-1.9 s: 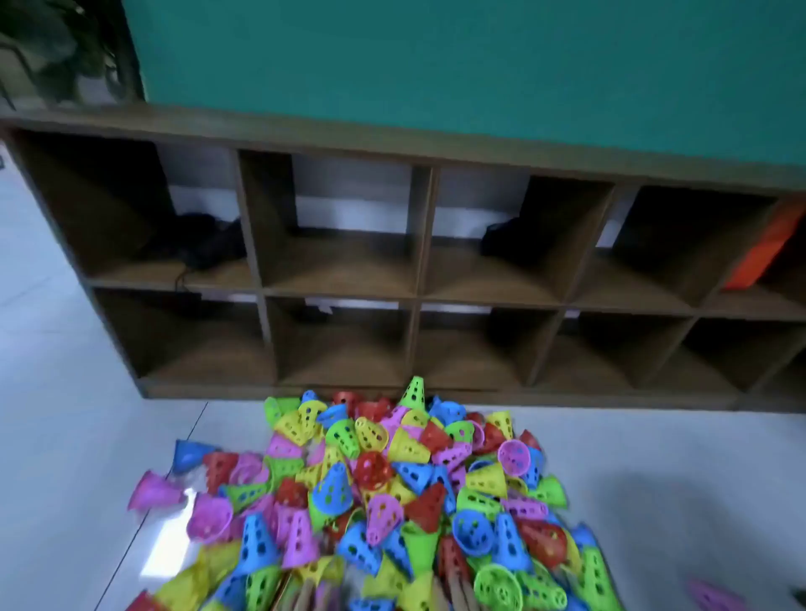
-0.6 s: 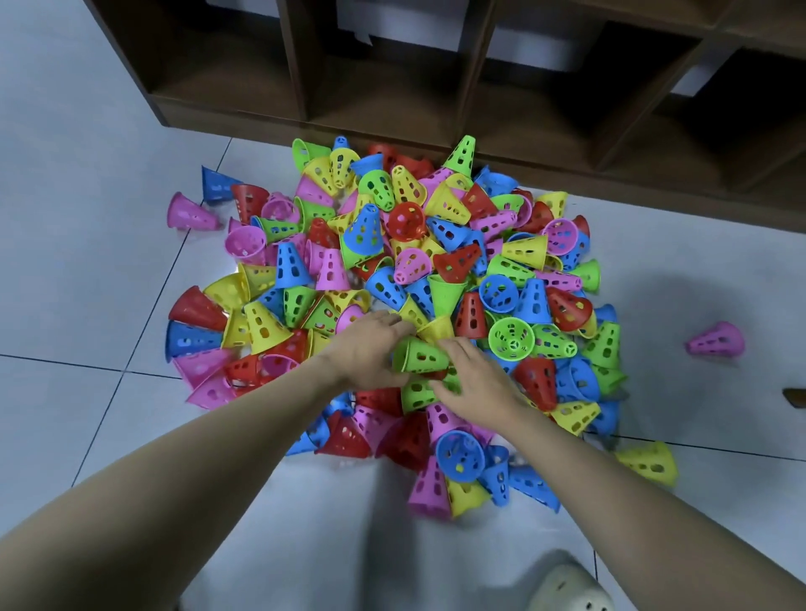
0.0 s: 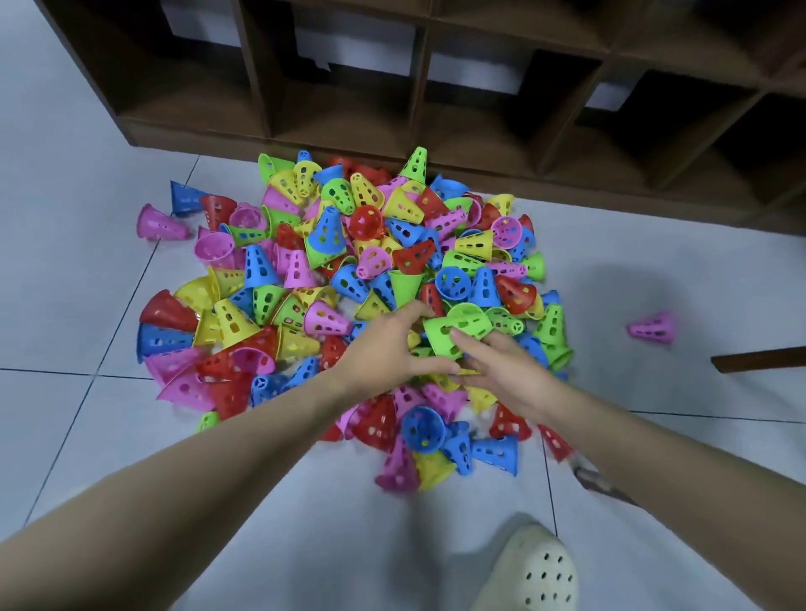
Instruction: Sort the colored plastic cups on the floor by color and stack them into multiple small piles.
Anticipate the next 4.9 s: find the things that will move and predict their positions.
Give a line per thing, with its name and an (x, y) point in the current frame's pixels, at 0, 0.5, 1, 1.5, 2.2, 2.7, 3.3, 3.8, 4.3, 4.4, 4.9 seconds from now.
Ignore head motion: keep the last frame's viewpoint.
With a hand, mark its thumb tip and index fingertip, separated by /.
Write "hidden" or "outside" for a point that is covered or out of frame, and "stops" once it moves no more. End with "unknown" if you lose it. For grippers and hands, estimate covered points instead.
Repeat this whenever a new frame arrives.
green plastic cup: (456, 330) (436, 403) (381, 452) (359, 476) (371, 465) (371, 465) (371, 465) (371, 465) (371, 465) hidden hidden
green plastic cup: (390, 378) (395, 380) (352, 373) (306, 478) (327, 471) (327, 471) (327, 471) hidden hidden hidden hidden
red plastic cup: hidden hidden hidden (319, 425) (319, 425) (324, 423) (300, 467) (327, 475) (325, 483) stops
red plastic cup: hidden hidden (378, 422) (378, 422) (378, 422) (384, 402) (379, 409) (385, 410) (381, 469) (376, 473) (384, 466)
pink plastic cup: hidden hidden hidden (340, 426) (340, 426) (340, 426) (340, 426) (340, 426) (340, 426) (340, 426) (364, 429)
left hand: (461, 369)/(438, 316) (386, 388)/(379, 363) (362, 394)/(338, 360) (317, 496)/(304, 462) (314, 436)/(315, 424) (329, 442)/(324, 407) (297, 487)/(311, 445) (321, 492)/(342, 457) (303, 434)/(315, 418) (315, 435)/(322, 401) (371, 449)/(371, 407)
right hand: (448, 334)/(446, 346) (426, 404)/(430, 406) (372, 465)/(392, 437) (356, 492)/(362, 451) (394, 473)/(398, 438) (374, 404)/(392, 387) (376, 404)/(393, 402) (379, 419)/(387, 401) (382, 489)/(388, 442) (381, 493)/(383, 455) (386, 485)/(392, 456)

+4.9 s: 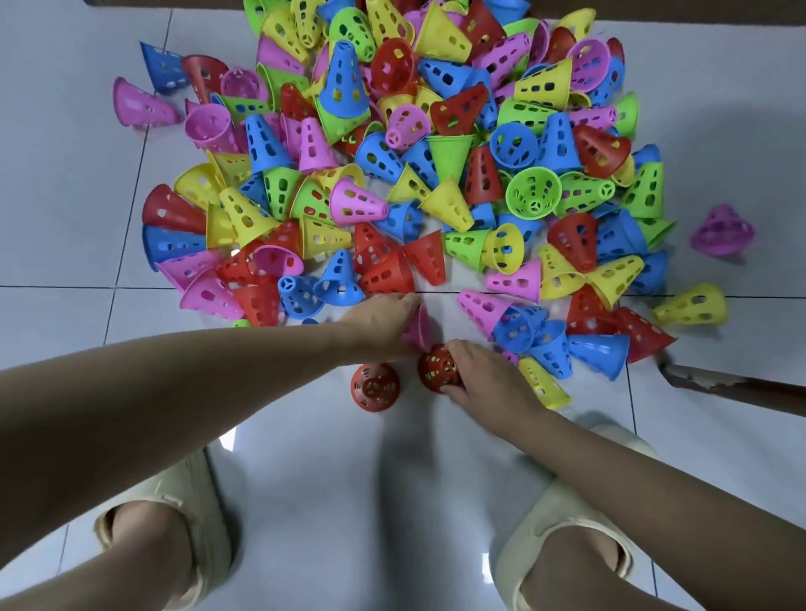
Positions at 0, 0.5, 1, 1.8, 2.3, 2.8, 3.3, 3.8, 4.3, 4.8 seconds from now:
pink plastic cup: (414, 326) (369, 349) (365, 395) (396, 340) (396, 340) (396, 340) (396, 340) hidden hidden hidden
pink plastic cup: (482, 310) (481, 307) (470, 309) (444, 363) (445, 352) (457, 346) stops
blue plastic cup: (282, 364) (282, 364) (282, 364) (323, 330) (304, 338) (353, 330) (380, 335) (399, 340) stops
yellow plastic cup: (544, 384) (544, 384) (544, 384) (544, 384) (544, 384) (542, 380) (540, 376) (538, 373) (544, 387) (542, 349)
left hand: (422, 350)/(417, 306) (377, 376)/(372, 328) (358, 409)/(367, 371) (343, 347)/(341, 302) (307, 368)/(294, 331) (358, 348)/(328, 336) (381, 357)/(376, 315) (390, 353)/(401, 317) (369, 309)/(374, 259) (398, 297)/(383, 271)
right hand: (442, 387)/(446, 357) (469, 318)/(483, 294) (470, 323)/(485, 300) (442, 382)/(446, 344) (448, 370)/(450, 338) (462, 365)/(476, 332) (487, 388)/(498, 388) (522, 373)/(528, 368) (528, 414)/(552, 390) (515, 357)/(534, 326)

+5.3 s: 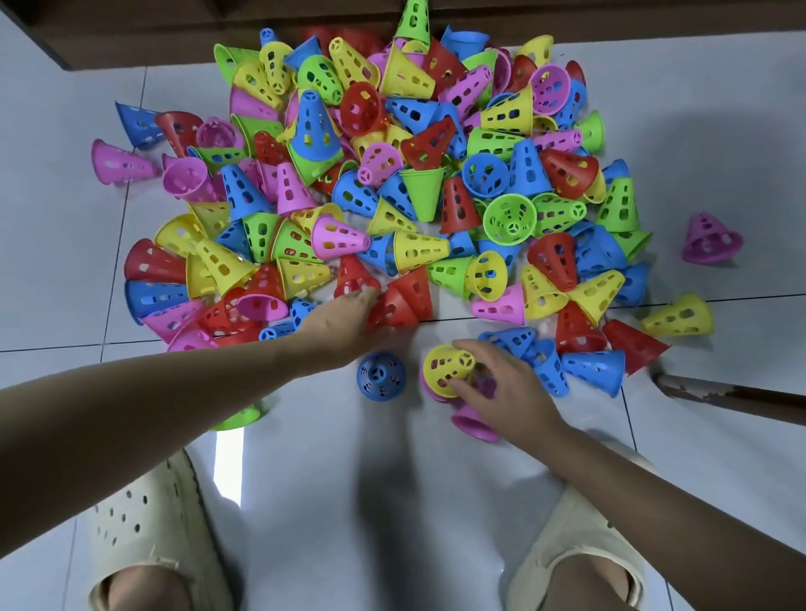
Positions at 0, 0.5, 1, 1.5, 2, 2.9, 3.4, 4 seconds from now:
pink plastic cup: (475, 421) (475, 421) (483, 414) (494, 411) (482, 361) (448, 379) stops
red plastic cup: (390, 307) (359, 354) (381, 380) (381, 378) (381, 378) (381, 378) hidden hidden
blue plastic cup: (318, 321) (318, 321) (318, 321) (326, 332) (321, 331) (365, 352) (377, 368) (370, 344)
blue plastic cup: (548, 367) (548, 367) (548, 367) (548, 367) (548, 367) (548, 367) (554, 383) (573, 345)
left hand: (395, 329)/(378, 297) (361, 366)/(358, 328) (378, 390)/(387, 353) (341, 339)/(338, 313) (321, 316)/(290, 332) (369, 372)/(369, 327) (368, 382)/(379, 346) (348, 348)/(358, 307)
right hand: (450, 383)/(451, 350) (446, 393)/(446, 363) (473, 401)/(493, 377) (476, 406)/(498, 395) (478, 369)/(488, 331) (461, 387)/(468, 351) (549, 406)/(555, 354) (538, 363)/(577, 312)

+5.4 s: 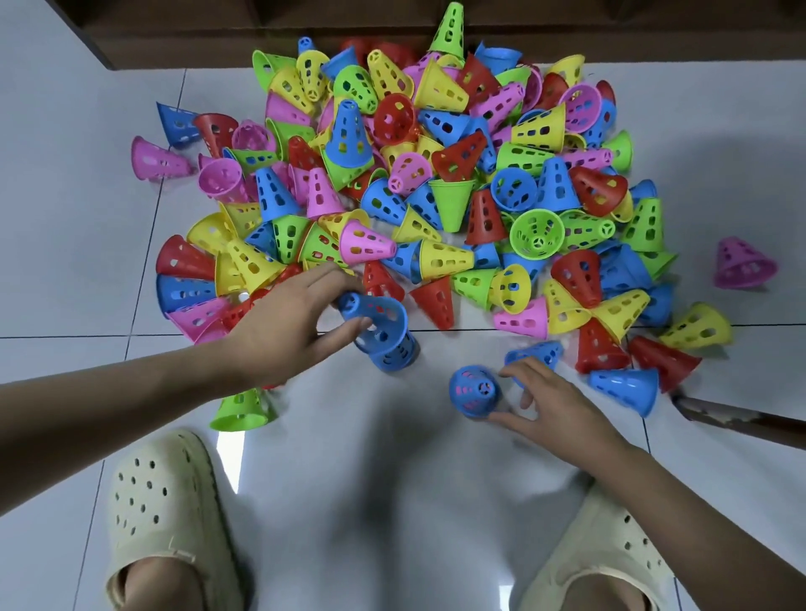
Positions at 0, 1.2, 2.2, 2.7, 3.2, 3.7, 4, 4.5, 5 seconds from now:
blue plastic cup: (375, 321) (377, 365) (377, 365) (377, 365) hidden hidden hidden hidden hidden
blue plastic cup: (534, 357) (537, 354) (471, 395) (461, 389) (461, 386) (461, 386) (461, 386) (461, 386) hidden
red plastic cup: (380, 281) (380, 281) (371, 305) (372, 347) (378, 362) (391, 376) stops
red plastic cup: (435, 301) (435, 301) (435, 301) (435, 301) (435, 301) (435, 301) (435, 301) (462, 340) (380, 328)
pink plastic cup: (523, 320) (523, 320) (523, 320) (523, 320) (523, 320) (498, 347) (517, 339) (480, 379) (465, 388)
left hand: (367, 318)/(361, 294) (384, 322)/(370, 304) (381, 308)/(377, 321) (370, 384)/(370, 335) (369, 375)/(376, 340) (357, 326)/(389, 320) (386, 333)/(442, 315) (449, 359)/(471, 340) (369, 339)/(385, 310)
right hand: (488, 420)/(497, 378) (515, 370)/(546, 341) (467, 420)/(471, 385) (459, 405)/(458, 374) (469, 379)/(476, 360) (493, 359)/(512, 332) (500, 348)/(513, 336) (471, 396)/(484, 361) (462, 408)/(464, 368)

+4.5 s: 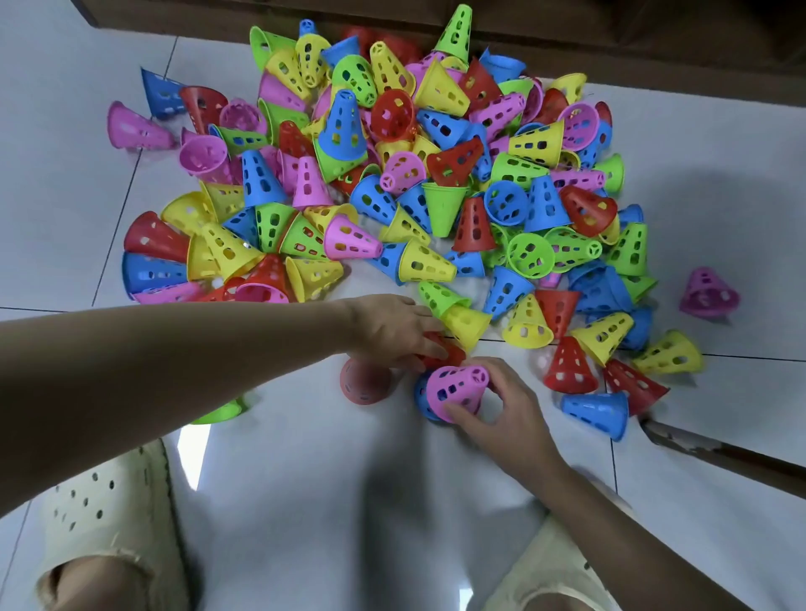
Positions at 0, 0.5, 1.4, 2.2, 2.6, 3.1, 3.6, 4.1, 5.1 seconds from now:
red plastic cup: (441, 352) (358, 330) (362, 380) (375, 367) (375, 367) (375, 367) (375, 367) (375, 367) hidden
pink plastic cup: (456, 391) (441, 398) (439, 397) (439, 397) hidden hidden hidden hidden hidden
yellow plastic cup: (467, 325) (467, 325) (448, 343) (482, 363) (443, 388) (453, 368) (459, 365) (462, 368) (461, 372)
green plastic cup: (440, 299) (440, 299) (440, 299) (436, 293) (444, 300) (433, 311) (462, 303) (481, 305) (372, 353)
left hand: (426, 366)/(450, 348) (347, 339)/(366, 310) (348, 388)/(367, 361) (437, 286)/(397, 300) (451, 312)/(414, 321) (433, 333)/(428, 325) (463, 309)/(432, 324) (488, 318)/(462, 316) (365, 370)/(370, 332)
right hand: (445, 407)/(462, 372) (435, 417)/(440, 377) (448, 361)/(462, 332) (460, 397)/(485, 365) (434, 421)/(440, 375) (446, 394)/(455, 354) (451, 389)/(462, 351) (467, 401)/(468, 352) (524, 325)/(545, 323)

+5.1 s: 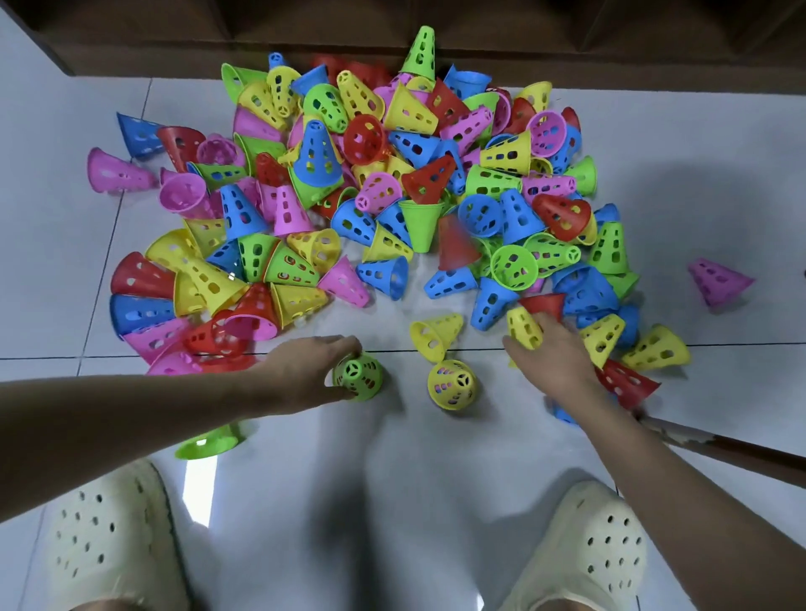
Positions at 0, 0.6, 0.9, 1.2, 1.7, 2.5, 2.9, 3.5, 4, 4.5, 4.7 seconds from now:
green plastic cup: (359, 377) (391, 371) (392, 371) (392, 371) (392, 371) hidden hidden hidden hidden hidden hidden
yellow plastic cup: (524, 329) (453, 386) (460, 381) (462, 377) (462, 377) (462, 377) (462, 377) hidden hidden hidden hidden
yellow plastic cup: (436, 335) (436, 335) (436, 335) (442, 309) (416, 288) (391, 367) stops
red plastic cup: (545, 306) (545, 306) (545, 306) (545, 306) (527, 323) (521, 332) (508, 343) (463, 375) (461, 361) (466, 348) (466, 347)
pink plastic cup: (344, 282) (344, 282) (344, 282) (344, 282) (344, 282) (344, 282) (344, 282) (352, 285) (350, 296) (369, 305) (390, 319)
left hand: (356, 391)/(358, 353) (362, 371)/(386, 347) (401, 312)/(408, 300) (437, 328)/(423, 297) (409, 317)/(395, 289) (385, 388)/(398, 351) (384, 382)/(398, 343) (317, 308)/(346, 286) (329, 295)/(344, 285) (371, 330)/(367, 297) (389, 338)/(388, 298)
right hand: (508, 333)/(530, 329) (453, 407)/(457, 372) (458, 397)/(464, 365) (462, 399)/(475, 355) (515, 355)/(539, 310) (509, 352)/(528, 318) (499, 364)/(513, 334) (462, 394)/(469, 357) (460, 370)/(470, 341) (464, 358)/(477, 328) (487, 367)/(495, 323)

